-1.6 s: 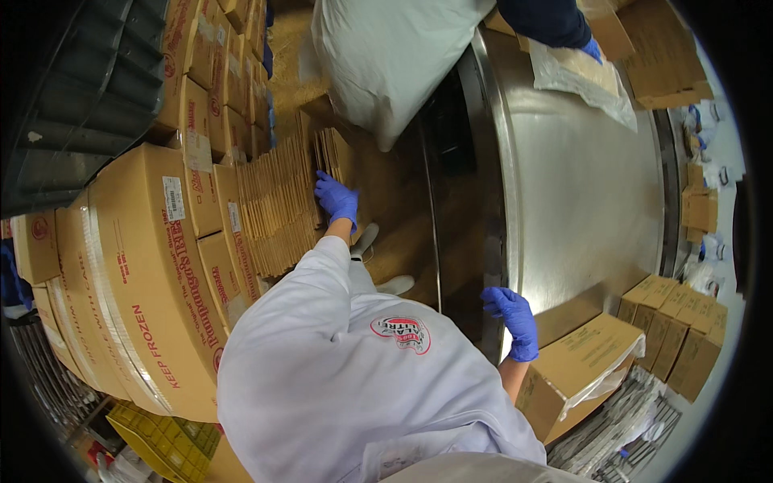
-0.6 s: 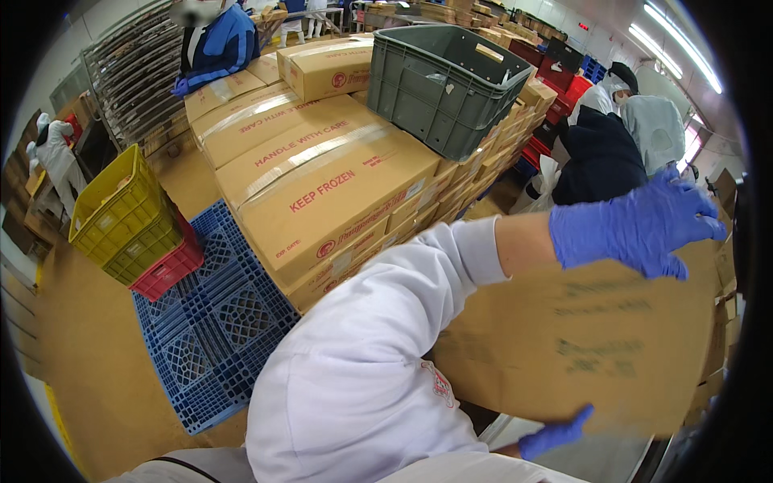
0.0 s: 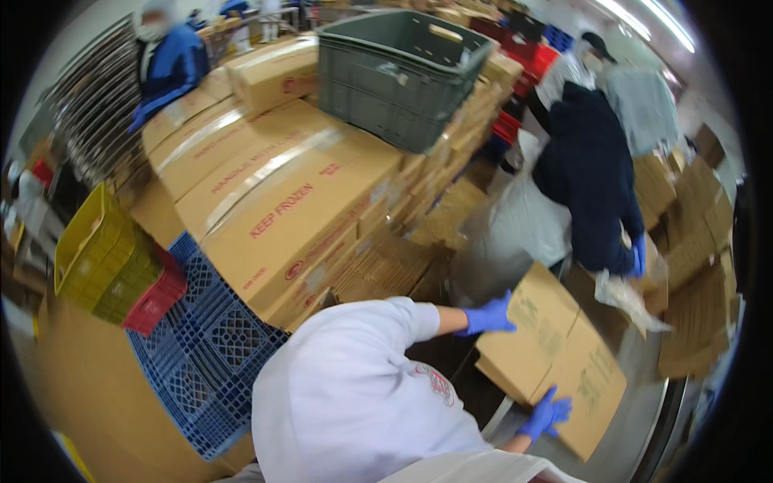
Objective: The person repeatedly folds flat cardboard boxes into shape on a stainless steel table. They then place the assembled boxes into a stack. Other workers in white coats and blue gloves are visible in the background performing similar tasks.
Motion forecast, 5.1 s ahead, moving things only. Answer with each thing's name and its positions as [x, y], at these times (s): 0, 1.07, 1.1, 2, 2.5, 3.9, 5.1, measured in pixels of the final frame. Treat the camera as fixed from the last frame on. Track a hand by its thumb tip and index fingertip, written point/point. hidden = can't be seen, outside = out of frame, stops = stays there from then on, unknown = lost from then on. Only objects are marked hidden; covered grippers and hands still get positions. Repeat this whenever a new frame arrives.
bundle of flat cardboard boxes: [556, 356] [572, 381] stops
brown cardboard box with green print: hidden [571, 402] [568, 401] [562, 470] [570, 434] [586, 443] outside
left hand: [511, 329]/[508, 287] [551, 339]/[558, 334] [547, 338]/[554, 334] [569, 457]/[561, 463] [544, 441]/[547, 428] [532, 444]/[592, 421] outside
right hand: [553, 389]/[569, 400] [484, 432]/[557, 418] [483, 437]/[556, 422] outside/[575, 474] outside outside/[530, 478] unknown

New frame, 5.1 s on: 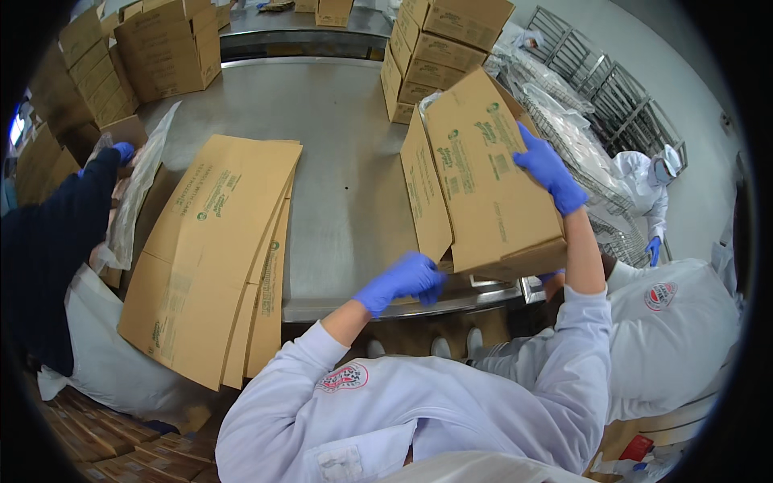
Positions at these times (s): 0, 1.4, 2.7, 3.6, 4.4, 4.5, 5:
brown cardboard box with green print: [495, 175] [486, 167] [476, 164] [489, 164] [483, 167] stops
brown cardboard box with green print: [208, 254] [208, 254] [174, 186] [243, 247] [287, 226] [273, 229] [286, 217]
left hand: [452, 276]/[436, 289] [415, 242]/[369, 180] [156, 286]/[135, 260] [222, 330]/[194, 321] [312, 318]/[332, 290] [319, 292]/[337, 271] [296, 247]/[278, 279]
right hand: [516, 151]/[514, 116] [453, 184]/[471, 151] [440, 166]/[456, 128] [447, 179]/[466, 131] [325, 256]/[330, 134] [299, 269]/[265, 161] [375, 162]/[383, 184]

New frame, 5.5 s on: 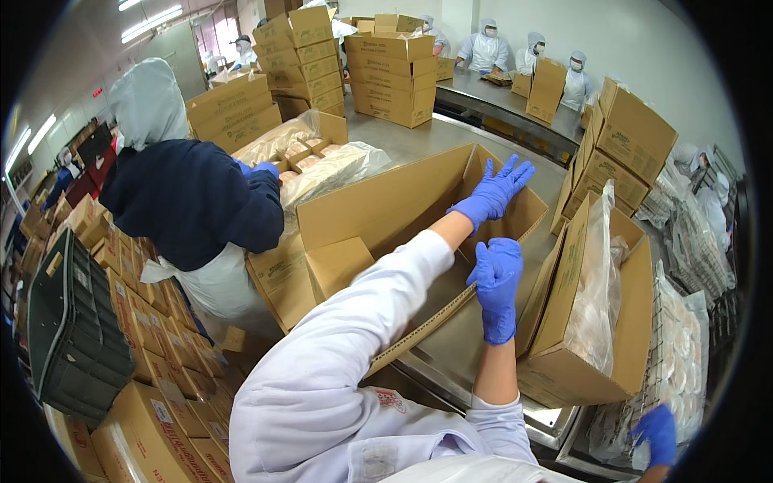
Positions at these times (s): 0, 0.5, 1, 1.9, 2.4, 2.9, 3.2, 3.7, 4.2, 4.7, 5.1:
brown cardboard box with green print: [411, 254] [426, 250] [439, 246] hidden [631, 310] [632, 280] [628, 283] [617, 283] [625, 284] [623, 289] [620, 276]
brown cardboard box with green print: [284, 275] [284, 275] [284, 275] [284, 275] [284, 275] [284, 275] [284, 275] [342, 283] [357, 305] [386, 318] [362, 334]
left hand: [505, 199]/[532, 174] [411, 178]/[403, 161] [421, 297]/[393, 234] [582, 442]/[621, 385] [525, 394]/[505, 395] [573, 364]/[568, 339] [447, 304]/[431, 249] [382, 310]/[376, 297] [362, 276]/[356, 259] [414, 281]/[422, 262] [407, 309]/[429, 316]
right hand: [481, 247]/[486, 272] [446, 217]/[456, 225] [476, 293]/[469, 281] unknown

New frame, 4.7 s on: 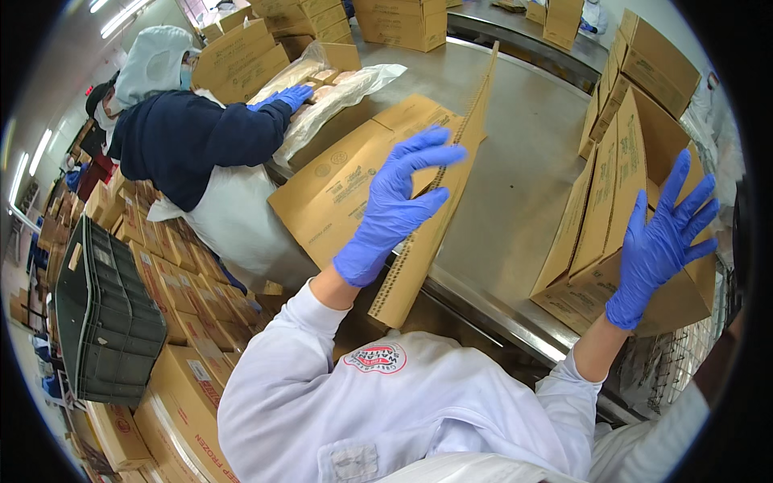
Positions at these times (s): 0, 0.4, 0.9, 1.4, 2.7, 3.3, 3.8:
brown cardboard box with green print: [655, 211] [651, 196] [653, 219] stops
brown cardboard box with green print: [437, 199] [445, 200] [434, 202] [408, 170] [420, 142] hidden [675, 209]
left hand: [448, 188]/[454, 166] [445, 216]/[468, 223] [407, 205]/[421, 217] [479, 141]/[489, 118] [400, 219]/[355, 160] [651, 361]/[688, 241] [624, 313]/[630, 244]
right hand: [644, 181]/[685, 158] [651, 188]/[693, 167] [484, 165]/[479, 169] [495, 135]/[504, 157] [469, 194]/[476, 176] unknown

